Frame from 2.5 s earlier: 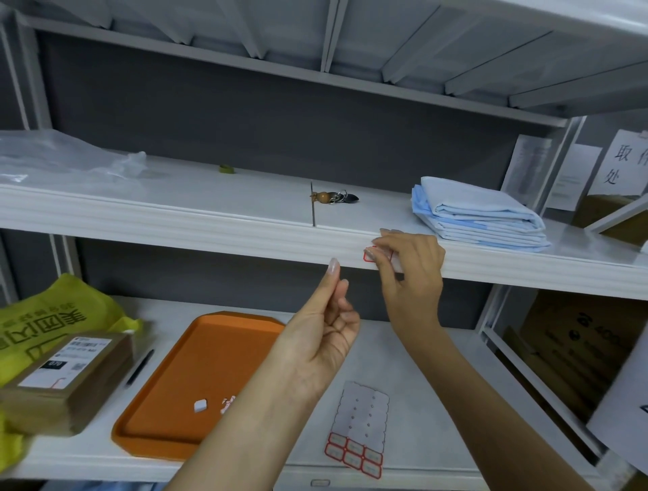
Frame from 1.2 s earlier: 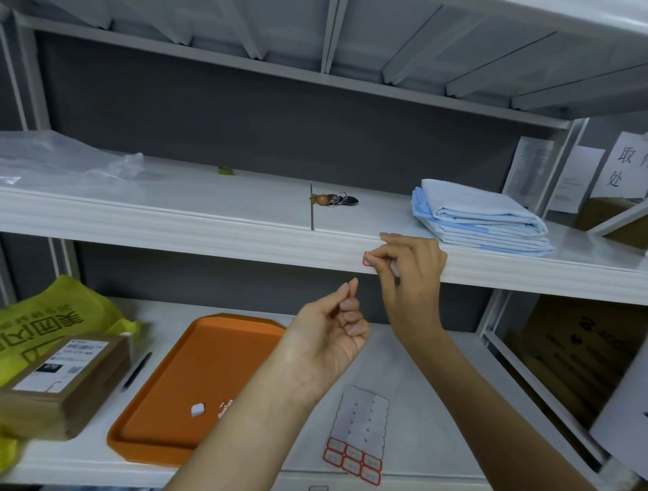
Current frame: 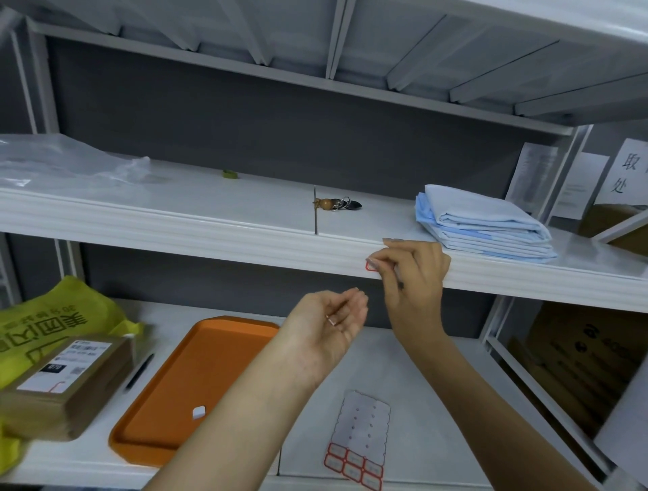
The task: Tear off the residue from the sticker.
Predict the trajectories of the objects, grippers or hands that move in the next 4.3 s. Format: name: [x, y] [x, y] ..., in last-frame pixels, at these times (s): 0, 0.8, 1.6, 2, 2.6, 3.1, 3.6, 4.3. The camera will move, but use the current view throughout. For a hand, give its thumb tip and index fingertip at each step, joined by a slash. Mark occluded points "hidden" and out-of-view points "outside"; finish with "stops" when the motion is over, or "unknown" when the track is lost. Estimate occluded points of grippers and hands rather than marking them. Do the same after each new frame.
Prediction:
red and white sticker scraps: [372, 264] [372, 264] [372, 264] [371, 266] [375, 263] [367, 273] [365, 288] hidden
left hand: [351, 298]/[366, 294] [367, 229]/[388, 265] [373, 237]/[391, 266] [372, 238]/[390, 269] [377, 273]/[390, 282] [372, 280]/[382, 284] [373, 288]/[378, 290] [367, 287]/[377, 286]
right hand: [379, 255]/[378, 255] [378, 257]/[379, 256] [372, 263]/[382, 254] [373, 266]/[378, 263] [386, 268]/[377, 266] [382, 262]/[376, 251] stops

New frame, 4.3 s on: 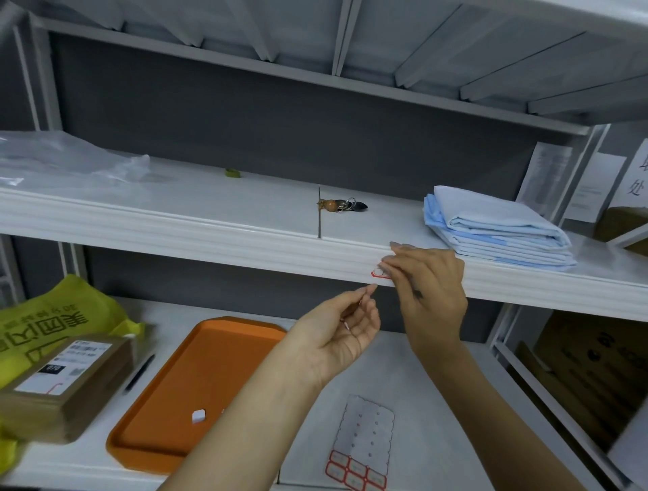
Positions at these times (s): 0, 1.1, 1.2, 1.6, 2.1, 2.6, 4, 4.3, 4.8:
red and white sticker scraps: hidden hidden [363, 311] [363, 312] hidden hidden [354, 302] stops
left hand: [372, 294]/[383, 293] [367, 306]/[383, 296] [368, 303]/[383, 296] [368, 312]/[385, 297] [369, 305]/[383, 298] [368, 269]/[385, 279] [367, 286]/[388, 281] stops

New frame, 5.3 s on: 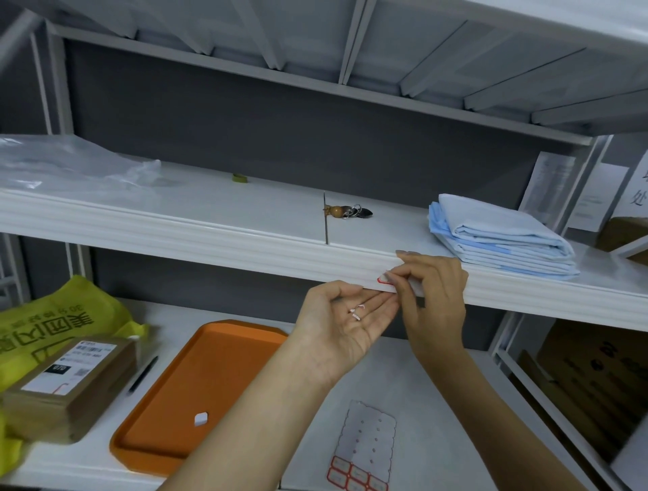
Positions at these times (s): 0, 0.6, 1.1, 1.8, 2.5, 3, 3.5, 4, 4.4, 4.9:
red and white sticker scraps: [359, 306] [360, 305] [360, 306] [361, 307] [383, 329] [379, 321] [378, 328] [372, 327] [371, 325] [366, 314]
left hand: [369, 292]/[396, 288] [369, 290]/[395, 290] [368, 291]/[393, 291] [368, 296]/[396, 292] [380, 307]/[421, 313] [386, 302]/[424, 303] [397, 308]/[417, 303] [387, 312]/[411, 305] [385, 309]/[409, 302] [374, 297]/[400, 291]
right hand: [393, 272]/[399, 267] [391, 274]/[400, 266] [392, 276]/[398, 271] [395, 287]/[399, 282] [388, 324]/[390, 324] [381, 331]/[386, 322] [384, 318]/[389, 308] [408, 278]/[411, 263] [413, 275]/[414, 265] [411, 275]/[413, 269]

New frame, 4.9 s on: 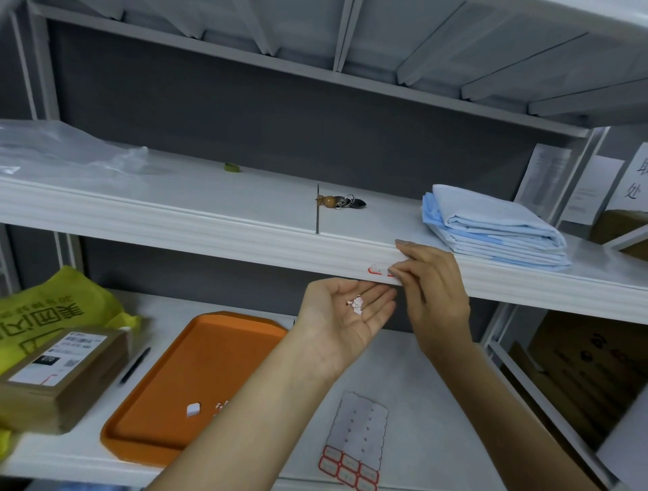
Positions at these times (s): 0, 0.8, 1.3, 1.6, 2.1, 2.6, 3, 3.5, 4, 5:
left hand: [365, 288]/[391, 282] [365, 289]/[390, 279] [361, 287]/[389, 280] [361, 286]/[388, 278] [360, 285]/[387, 277] [360, 286]/[388, 278] [359, 285]/[387, 276] [359, 285]/[387, 280] [353, 286]/[391, 284] [338, 322]/[358, 302]
right hand: [403, 266]/[405, 260] [406, 264]/[406, 257] [410, 269]/[414, 257] [410, 268]/[413, 257] [406, 267]/[411, 257] [409, 263]/[410, 259] [408, 265]/[409, 259] [403, 270]/[410, 259] [352, 310]/[352, 304] [347, 360]/[333, 339]

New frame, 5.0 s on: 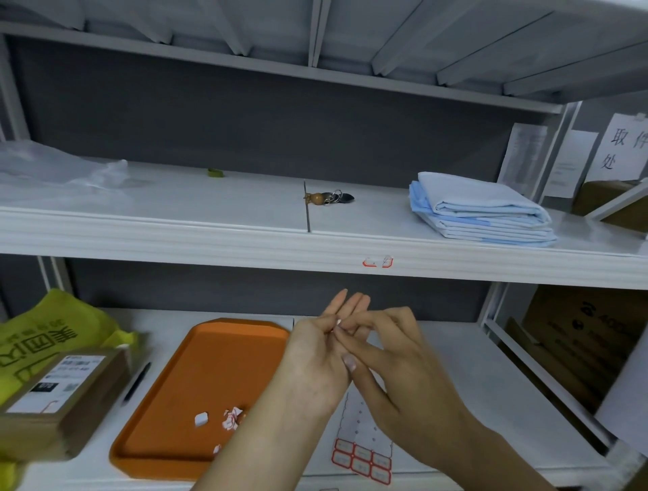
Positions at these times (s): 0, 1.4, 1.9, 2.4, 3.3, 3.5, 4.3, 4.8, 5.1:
left hand: [339, 318]/[356, 296] [349, 299]/[366, 280] [347, 295]/[365, 277] stops
right hand: [351, 354]/[336, 335] [367, 259]/[374, 225] [370, 260]/[373, 225] [376, 254]/[374, 227] [367, 261]/[374, 226] [371, 262]/[376, 227] [366, 265]/[388, 252] [370, 264]/[377, 263] [371, 264]/[377, 264]

